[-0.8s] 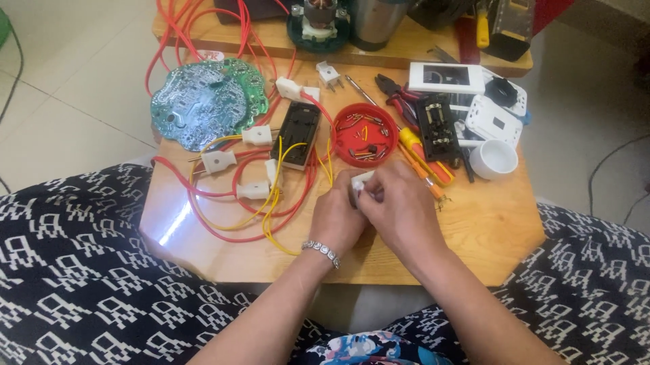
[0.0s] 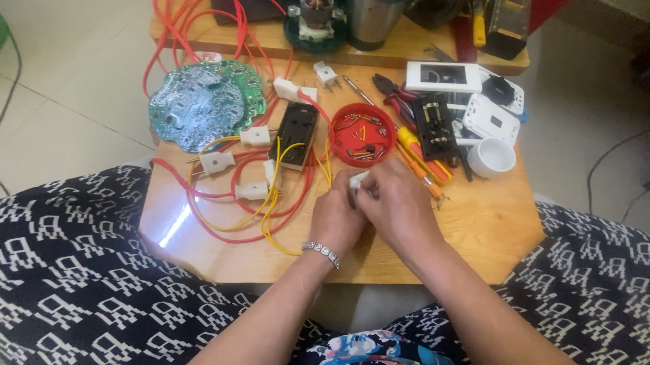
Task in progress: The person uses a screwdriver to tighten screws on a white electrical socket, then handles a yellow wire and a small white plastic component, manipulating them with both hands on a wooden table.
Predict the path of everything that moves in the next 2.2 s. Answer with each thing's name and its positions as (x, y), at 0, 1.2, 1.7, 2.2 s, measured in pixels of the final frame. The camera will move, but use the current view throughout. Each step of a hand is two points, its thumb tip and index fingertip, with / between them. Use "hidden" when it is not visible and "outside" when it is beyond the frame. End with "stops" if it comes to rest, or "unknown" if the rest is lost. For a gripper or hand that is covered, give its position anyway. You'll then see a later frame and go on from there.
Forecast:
white electrical socket block: (362, 178) (366, 191) (381, 184) (380, 185)
small white wad: (354, 185) (368, 174) (415, 189) (410, 176)
left hand: (367, 200)/(361, 182) (378, 210)/(361, 180) (384, 210)/(365, 178) (382, 213)/(365, 181)
right hand: (358, 195)/(368, 191) (374, 185)/(378, 182) (416, 201)/(420, 195) (410, 187)/(418, 187)

